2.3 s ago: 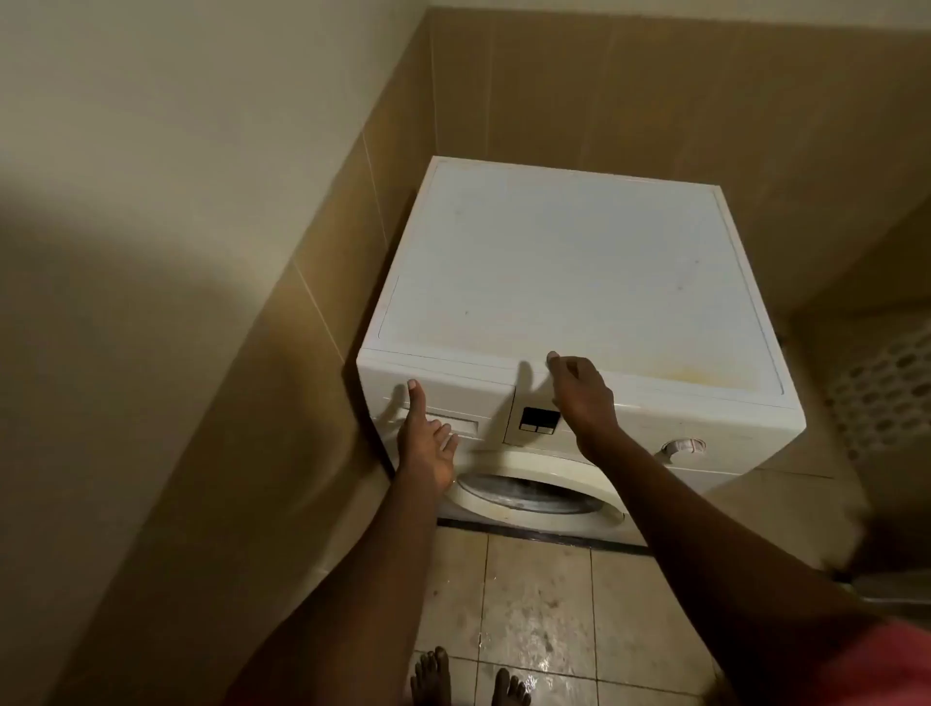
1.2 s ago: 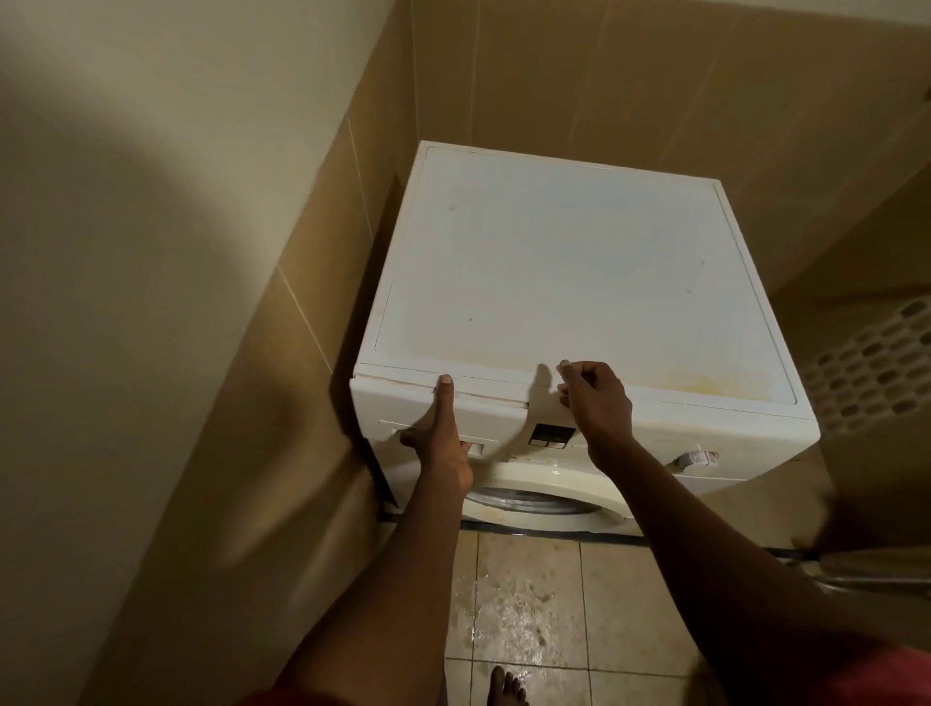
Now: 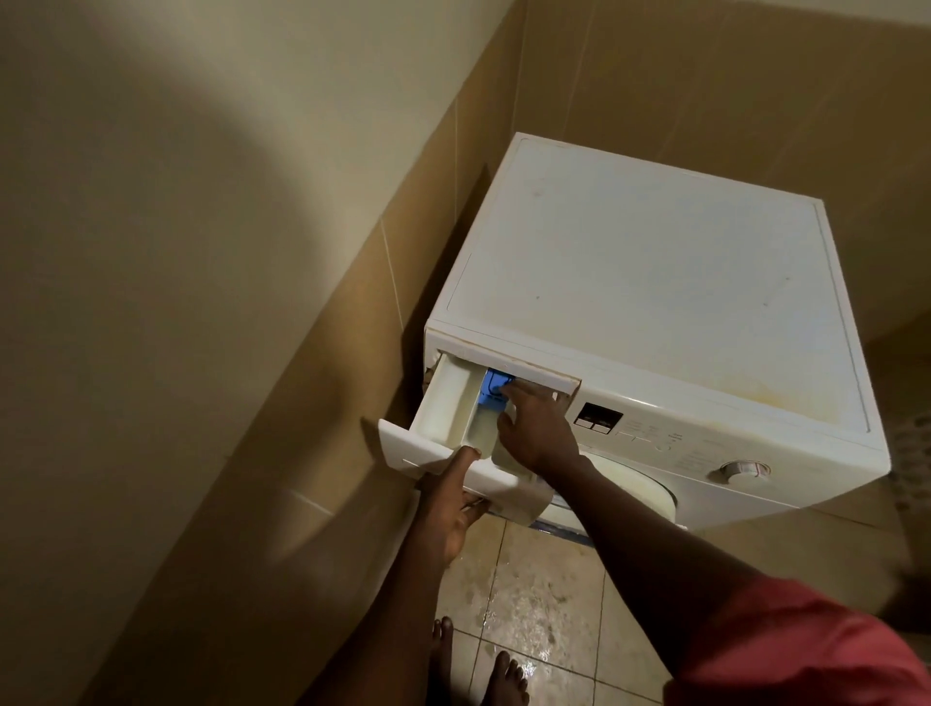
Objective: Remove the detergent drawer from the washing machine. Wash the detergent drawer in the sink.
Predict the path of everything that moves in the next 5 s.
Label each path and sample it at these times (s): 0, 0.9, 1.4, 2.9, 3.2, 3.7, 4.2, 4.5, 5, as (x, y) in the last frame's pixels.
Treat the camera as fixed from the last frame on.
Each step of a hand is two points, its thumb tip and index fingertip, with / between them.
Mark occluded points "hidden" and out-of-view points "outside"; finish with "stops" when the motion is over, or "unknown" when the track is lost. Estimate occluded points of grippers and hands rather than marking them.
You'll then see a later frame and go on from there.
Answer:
white detergent drawer with blue insert: (479, 431) (477, 435) (473, 499) hidden hidden hidden hidden hidden hidden
left hand: (480, 459)/(459, 454) (479, 460)/(462, 461) (462, 550)/(464, 551) unknown
right hand: (503, 415)/(499, 387) (481, 431)/(495, 384) (506, 477)/(504, 463) unknown

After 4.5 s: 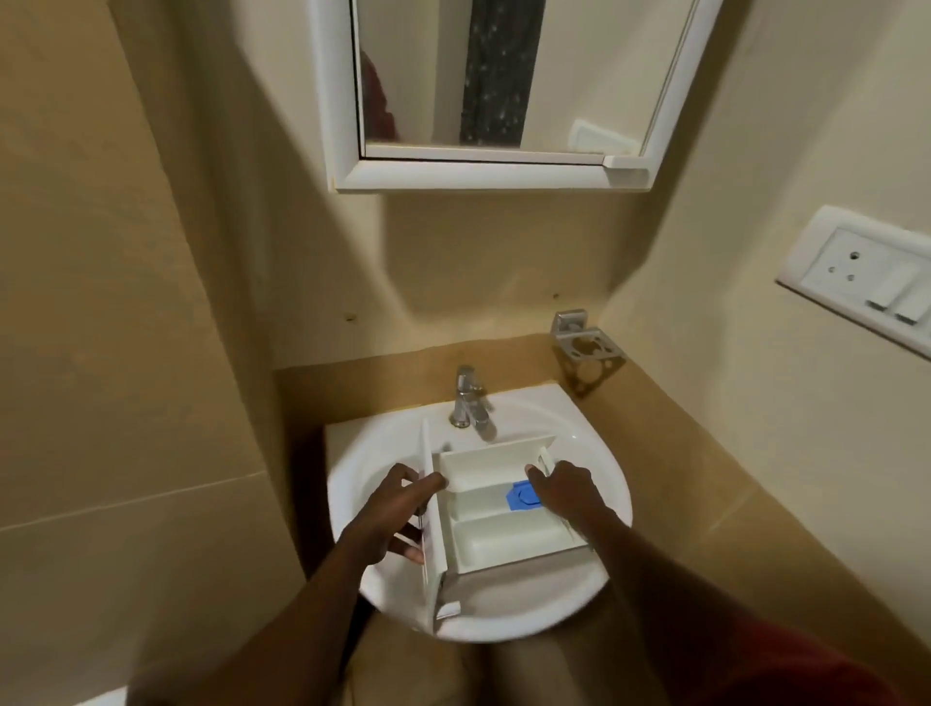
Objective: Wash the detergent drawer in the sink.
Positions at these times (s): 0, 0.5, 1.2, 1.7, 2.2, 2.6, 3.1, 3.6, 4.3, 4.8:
white detergent drawer with blue insert: (498, 508) (507, 473) (511, 470) (490, 478) stops
left hand: (445, 481)/(427, 493) (464, 464)/(441, 465) (478, 464)/(449, 472) (452, 475)/(429, 474) (461, 473)/(433, 477) (464, 474)/(434, 479) (457, 474)/(430, 478) (454, 477)/(428, 479) (454, 480)/(428, 477) (459, 472)/(425, 473)
right hand: (533, 462)/(552, 479) (472, 380)/(483, 382) (512, 407)/(500, 413) (484, 457)/(486, 462) (469, 463)/(474, 468) (456, 475)/(462, 473) (459, 480)/(464, 482) (454, 466)/(459, 474) (476, 463)/(487, 451) (495, 460)/(493, 471)

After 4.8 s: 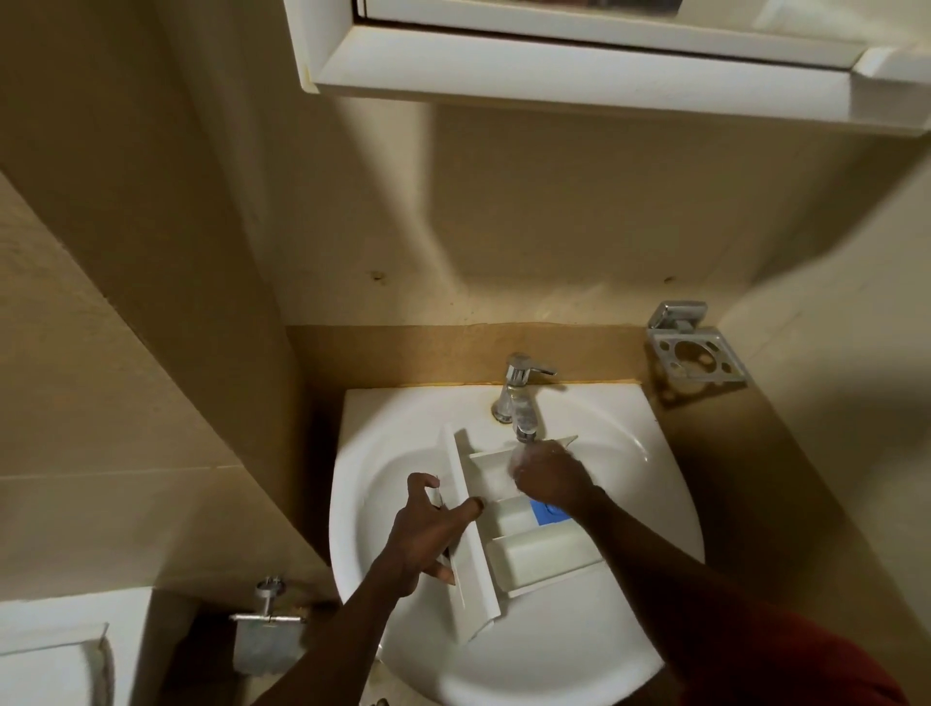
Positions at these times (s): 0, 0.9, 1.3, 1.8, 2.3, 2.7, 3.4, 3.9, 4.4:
white detergent drawer with blue insert: (521, 525) (529, 538) (507, 550) (500, 529) (499, 524) (493, 525) (470, 486) (480, 490) (486, 494)
left hand: (483, 503)/(444, 487) (442, 426)/(442, 450) (475, 521)/(479, 509) (459, 497)/(458, 479) (445, 506)/(439, 488) (440, 506)/(432, 489) (430, 475)/(418, 445) (438, 481)/(422, 450) (441, 487)/(423, 453)
right hand: (537, 480)/(531, 495) (545, 466)/(558, 470) (481, 469)/(500, 478) (531, 460)/(529, 448) (524, 473)/(537, 433) (521, 496)/(536, 484) (522, 543)/(520, 523) (518, 500)/(529, 471) (532, 464)/(516, 462)

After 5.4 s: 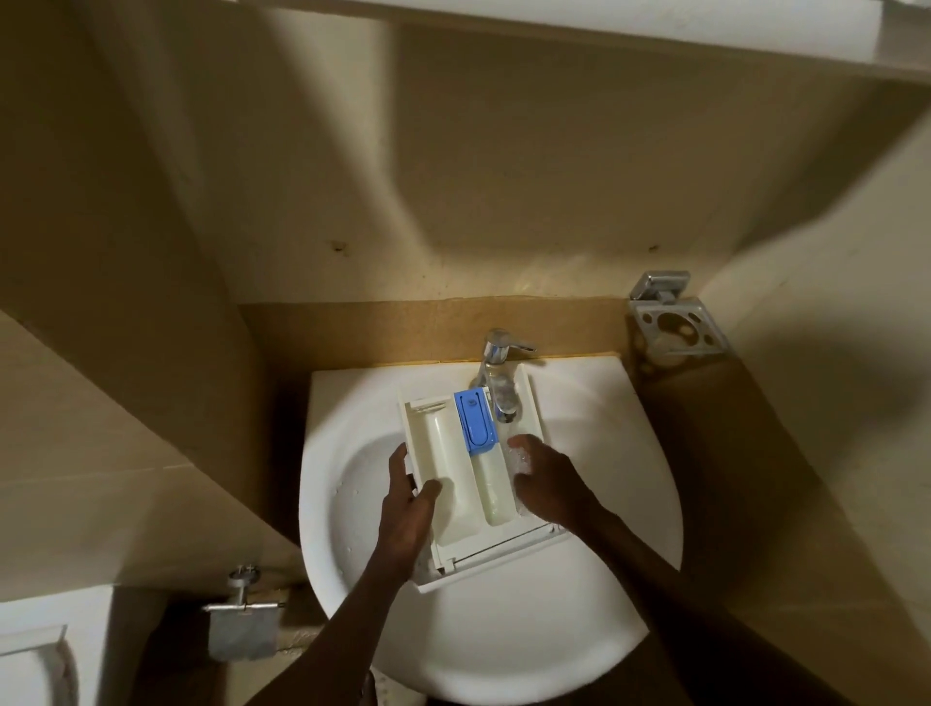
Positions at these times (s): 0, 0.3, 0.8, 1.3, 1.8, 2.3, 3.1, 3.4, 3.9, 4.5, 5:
white detergent drawer with blue insert: (482, 480) (476, 478) (484, 479) (482, 480) (477, 479) (486, 480) (484, 479) (489, 485) (489, 482) (499, 501) (503, 497)
left hand: (441, 475)/(416, 441) (440, 478)/(424, 447) (447, 481)/(429, 449) (442, 481)/(418, 449) (436, 461)/(430, 448) (442, 469)/(428, 449) (441, 466)/(418, 445) (441, 469)/(442, 455) (457, 498)/(445, 454) (435, 439)/(425, 418) (434, 440)/(433, 423)
right hand: (524, 476)/(510, 445) (522, 469)/(490, 453) (491, 498)/(482, 481) (511, 471)/(506, 479) (501, 487)/(484, 460) (500, 528)/(513, 511) (488, 498)/(492, 498) (531, 464)/(555, 434) (536, 489)/(534, 450) (533, 462)/(530, 436) (513, 353)/(517, 357)

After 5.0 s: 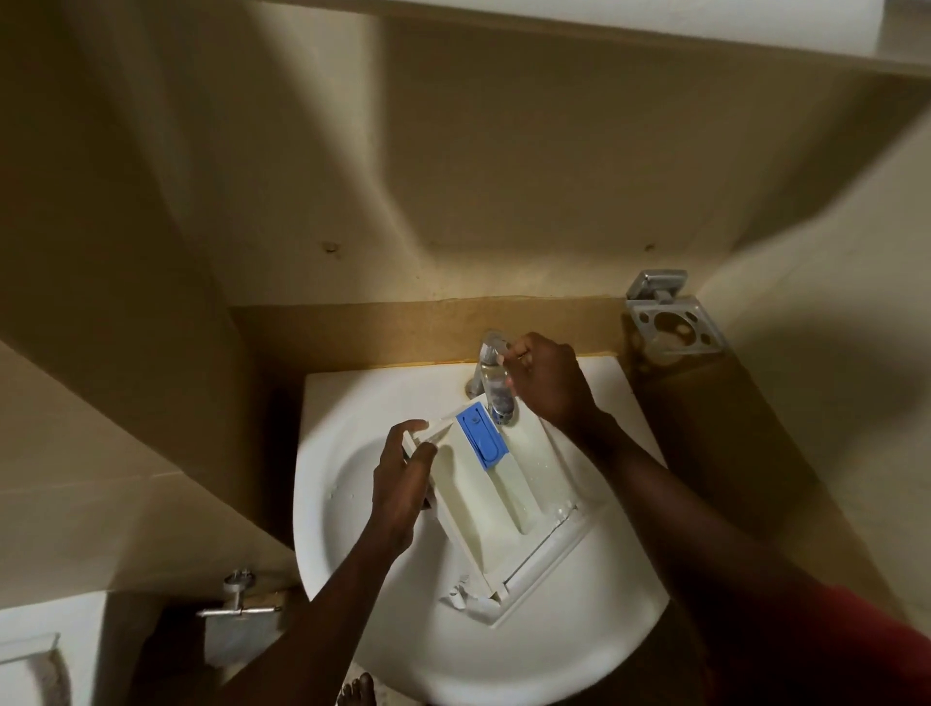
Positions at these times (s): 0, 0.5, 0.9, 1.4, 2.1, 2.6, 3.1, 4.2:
white detergent drawer with blue insert: (500, 499) (496, 505) (503, 509) (526, 535) (524, 503) (479, 437) (484, 430) (493, 456)
left hand: (430, 442)/(429, 425) (412, 433)/(416, 433) (424, 458)/(435, 456) (441, 484)/(450, 478) (426, 453)/(424, 455) (387, 416)/(362, 379) (420, 435)/(404, 417) (418, 421)/(412, 397)
right hand: (510, 353)/(513, 358) (531, 430)/(519, 434) (534, 475)/(525, 472) (556, 490)/(539, 494) (553, 433)/(540, 446) (583, 426)/(596, 406) (566, 433)/(590, 379) (551, 504)/(562, 490)

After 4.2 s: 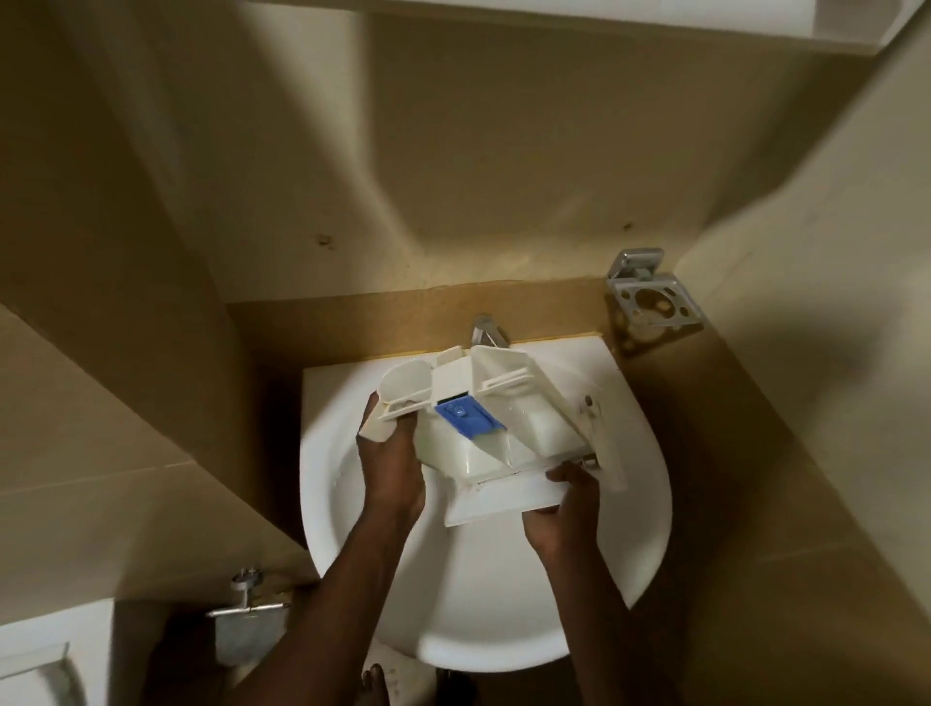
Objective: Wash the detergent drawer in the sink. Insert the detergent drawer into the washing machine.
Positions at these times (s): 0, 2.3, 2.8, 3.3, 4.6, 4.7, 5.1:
white detergent drawer with blue insert: (490, 432) hidden hidden (496, 590) hidden hidden hidden

